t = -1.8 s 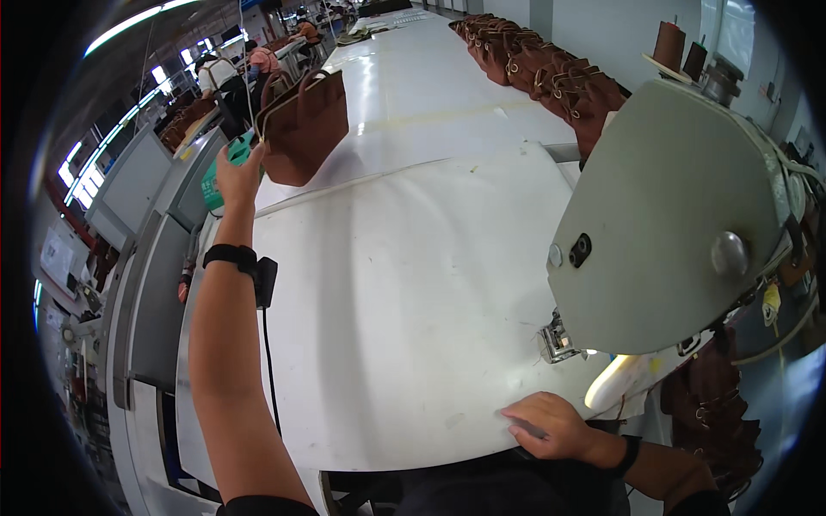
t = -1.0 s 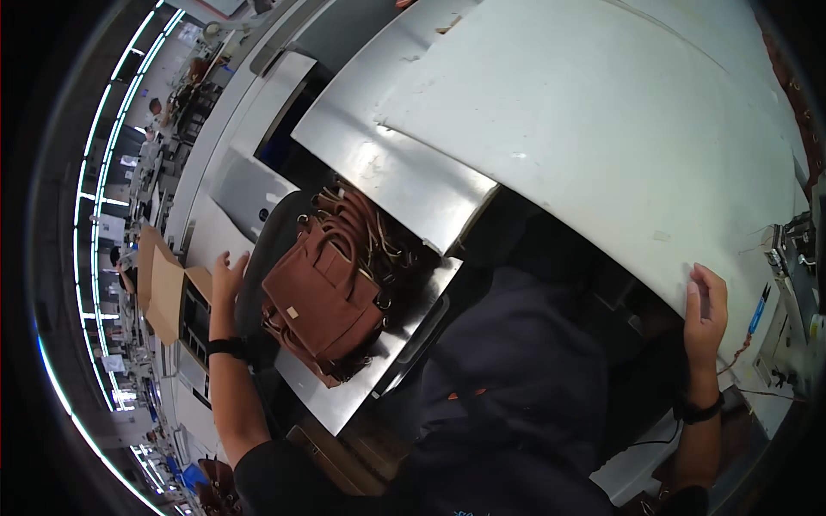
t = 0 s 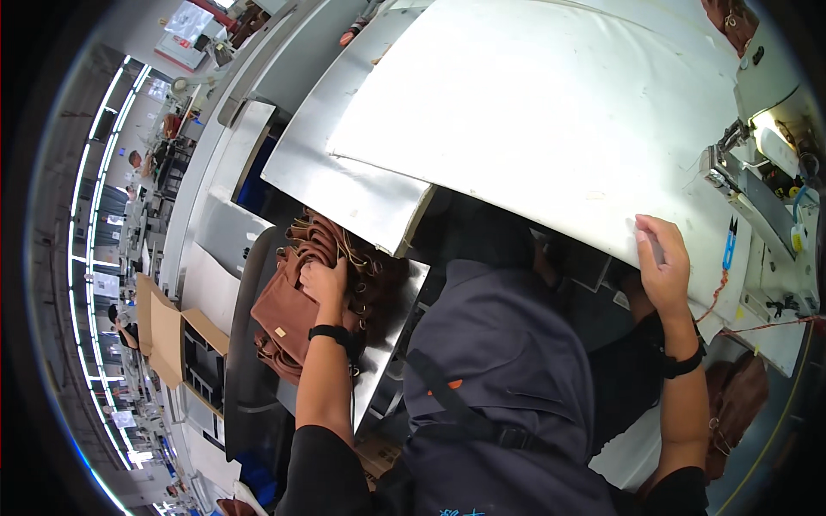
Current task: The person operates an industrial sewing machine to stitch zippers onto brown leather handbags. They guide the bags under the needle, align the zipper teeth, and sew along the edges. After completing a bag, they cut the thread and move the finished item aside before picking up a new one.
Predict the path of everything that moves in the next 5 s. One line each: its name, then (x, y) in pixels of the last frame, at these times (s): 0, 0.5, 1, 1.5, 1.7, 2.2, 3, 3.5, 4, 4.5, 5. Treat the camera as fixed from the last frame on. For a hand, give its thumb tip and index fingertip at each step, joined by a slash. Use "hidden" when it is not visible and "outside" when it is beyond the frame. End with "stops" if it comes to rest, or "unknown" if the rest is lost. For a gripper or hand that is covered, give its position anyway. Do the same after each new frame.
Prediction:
large bunch of brown handbags: (316, 284) (321, 287) (328, 282) (315, 288) (313, 286) (265, 294) (231, 157) (401, 6) (455, 4) (441, 6) (404, 12)
left hand: (347, 261)/(320, 264) (336, 234)/(311, 232) (348, 223)/(316, 220) (311, 259)/(296, 247) (292, 268)/(282, 259) (213, 292)/(219, 292) (190, 124)/(198, 123) outside outside outside outside

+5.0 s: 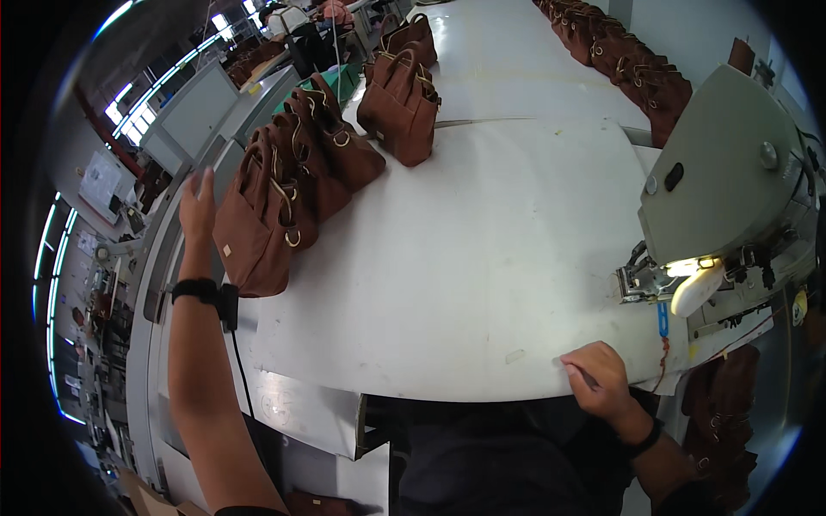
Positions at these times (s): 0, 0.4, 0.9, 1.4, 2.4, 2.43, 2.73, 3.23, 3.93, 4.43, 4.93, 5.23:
large bunch of brown handbags: (294, 187) (312, 177) (308, 180) (303, 183) (312, 204) stops
pair of brown handbags: (312, 514) (312, 514) (312, 514) (312, 514) (312, 514) (312, 514) (326, 513) (324, 512) (233, 439) (269, 317) (269, 353) (269, 353)
left hand: (231, 172)/(220, 181) (275, 247)/(265, 244) (278, 268)/(269, 253) (295, 264)/(284, 247) (280, 336)/(252, 318) (278, 363)/(248, 345) outside outside (172, 428)/(174, 433) (219, 286)/(206, 272) (191, 390)/(179, 380) (335, 508)/(329, 507)
right hand: (577, 368)/(572, 361) (579, 366)/(574, 361) (576, 367)/(572, 361) (582, 359)/(578, 355) (606, 332)/(599, 322) (609, 333)/(603, 322) (592, 331)/(585, 321) (583, 339)/(577, 330) (582, 354)/(577, 349) (580, 357)/(576, 352) (598, 343)/(593, 336) (600, 335)/(593, 326)

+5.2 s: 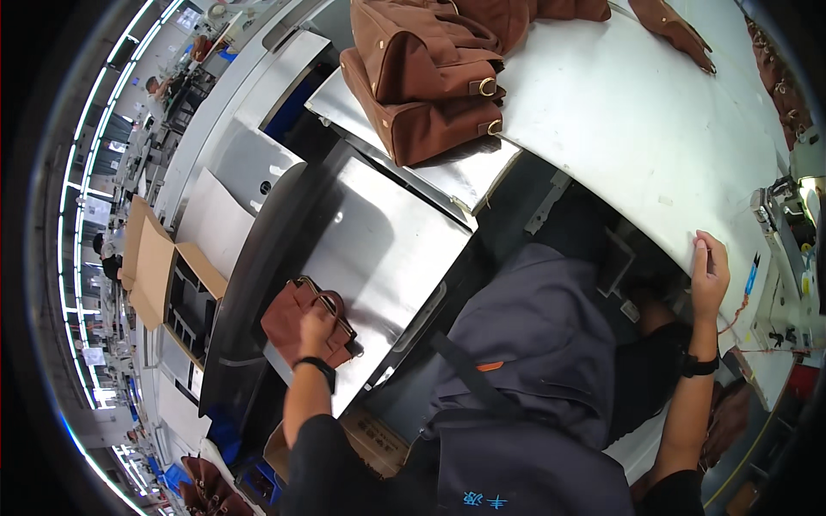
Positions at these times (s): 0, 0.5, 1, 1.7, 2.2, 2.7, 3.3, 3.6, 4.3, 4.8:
brown leather handbag: (307, 325) (317, 325) (418, 366) (639, 125) (639, 105) stops
brown leather handbag: (674, 31) (674, 31) (674, 31) (674, 31) (673, 21) (655, 23) (636, 11) stops
left hand: (333, 313)/(326, 310) (355, 323)/(348, 319) (305, 420)/(313, 379) (620, 213)/(637, 202) (660, 43)/(670, 20) (658, 35)/(655, 36) outside (611, 18)/(604, 12) (677, 169)/(686, 155) (666, 257)/(672, 240)
right hand: (702, 244)/(700, 234) (690, 237)/(691, 229) (684, 235)/(684, 229) (699, 244)/(697, 233) (689, 251)/(688, 244) (689, 261)/(690, 252) (681, 255)/(681, 248) (684, 256)/(685, 249) (698, 247)/(690, 232) (721, 205)/(709, 204)

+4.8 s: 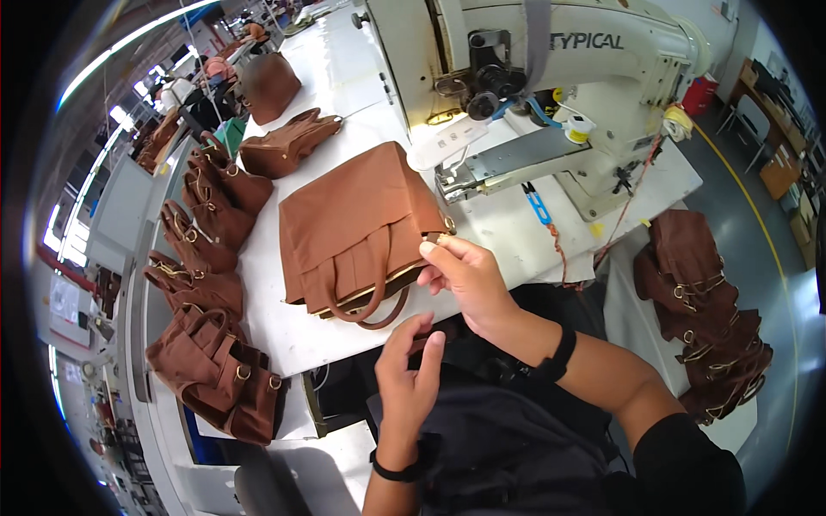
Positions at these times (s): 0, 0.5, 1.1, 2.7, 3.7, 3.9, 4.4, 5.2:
brown leather handbag: (361, 230) (357, 226) (293, 241) (369, 207) (371, 234) (373, 234) (350, 241) (318, 267)
left hand: (433, 337)/(428, 316) (387, 246)/(411, 253) (379, 260)/(373, 241) (371, 254)/(373, 240) (407, 253)/(411, 248) (410, 255)/(419, 250) (388, 226)/(408, 236) (377, 233)/(386, 231)
right hand: (424, 248)/(422, 255) (439, 251)/(436, 262) (429, 305)/(436, 298) (423, 251)/(403, 263) (475, 258)/(455, 256) (475, 263)/(457, 265) (443, 229)/(438, 250) (418, 225)/(425, 246)

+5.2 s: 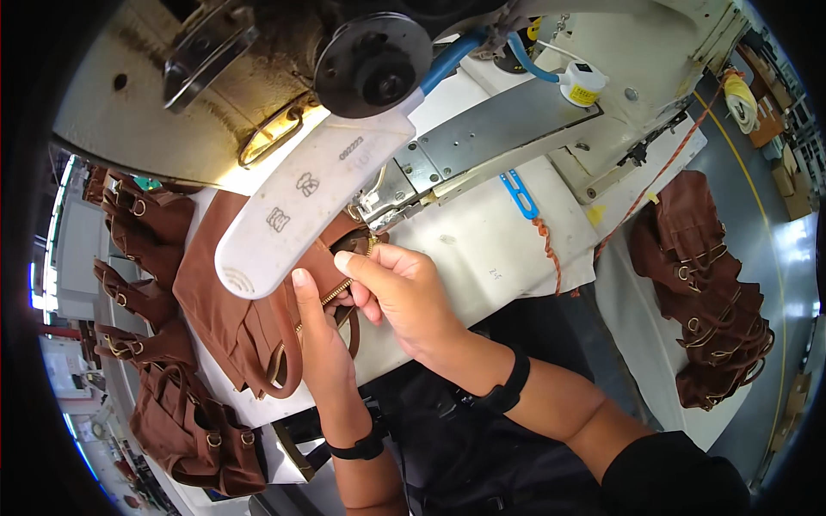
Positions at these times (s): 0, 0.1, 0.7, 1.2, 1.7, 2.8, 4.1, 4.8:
brown leather handbag: (252, 303) (254, 305) (235, 315) (233, 279) (266, 251) (257, 250) (265, 224) (267, 215)
left hand: (296, 271)/(312, 257) (299, 272)/(313, 255) (292, 269)/(319, 267) (268, 223)/(292, 228) (298, 130)/(318, 105) (292, 170)/(312, 132) (345, 212)/(342, 176) (319, 200)/(313, 171)
right hand: (344, 255)/(359, 283) (347, 252)/(362, 280) (327, 250)/(343, 282) (314, 228)/(317, 264) (430, 197)/(418, 160) (397, 237)/(390, 131) (381, 156)/(366, 132) (383, 150)/(401, 130)

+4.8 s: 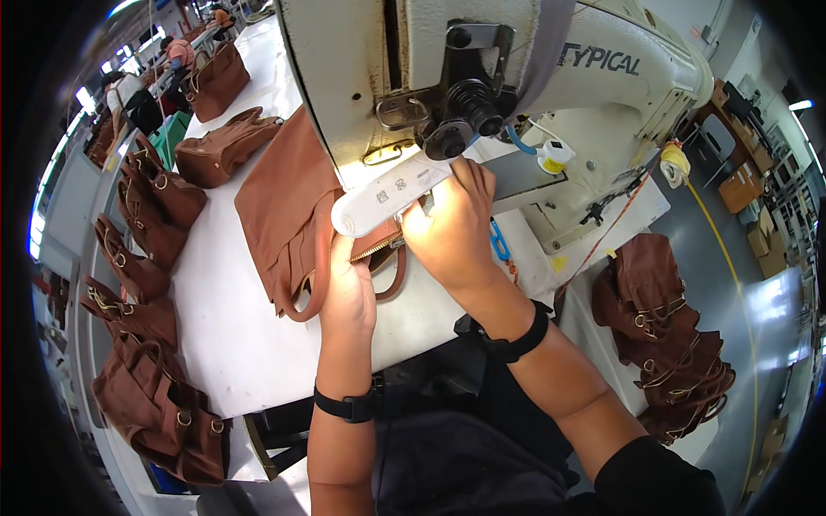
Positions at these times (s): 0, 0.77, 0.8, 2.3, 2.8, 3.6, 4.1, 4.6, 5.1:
brown leather handbag: (299, 217) (300, 233) (297, 234) (309, 238) (299, 223) (299, 233) (301, 228) (296, 221) (297, 221)
left hand: (346, 215)/(340, 193) (347, 225)/(342, 201) (347, 227)/(342, 203) (388, 265)/(367, 262) (358, 251)/(351, 235) (366, 265)/(376, 238) (357, 263)/(384, 230) stops
right hand: (404, 187)/(419, 174) (409, 195)/(425, 162) (409, 197)/(425, 163) (415, 202)/(428, 167) (414, 203)/(426, 170) (411, 204)/(424, 170) (649, 161)/(664, 119) (688, 34)/(679, 43) (704, 54)/(702, 51)

